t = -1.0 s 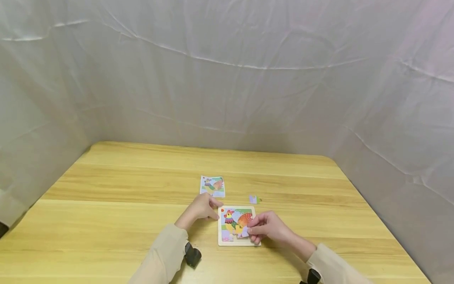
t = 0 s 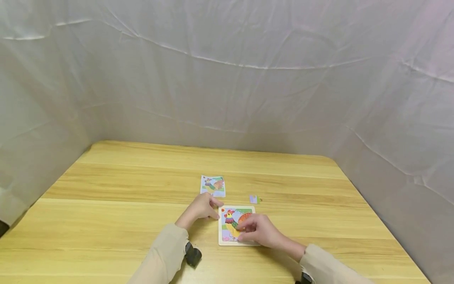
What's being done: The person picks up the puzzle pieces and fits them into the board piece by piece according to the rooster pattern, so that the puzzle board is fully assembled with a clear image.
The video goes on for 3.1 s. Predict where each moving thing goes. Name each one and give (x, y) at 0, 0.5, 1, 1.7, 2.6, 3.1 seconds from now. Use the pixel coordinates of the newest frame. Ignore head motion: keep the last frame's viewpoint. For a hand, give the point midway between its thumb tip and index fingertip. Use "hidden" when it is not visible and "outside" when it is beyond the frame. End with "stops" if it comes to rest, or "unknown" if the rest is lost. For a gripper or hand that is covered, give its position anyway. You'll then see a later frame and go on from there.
right hand: (238, 235) (236, 238) (238, 234) (263, 197) (260, 200) (263, 198)

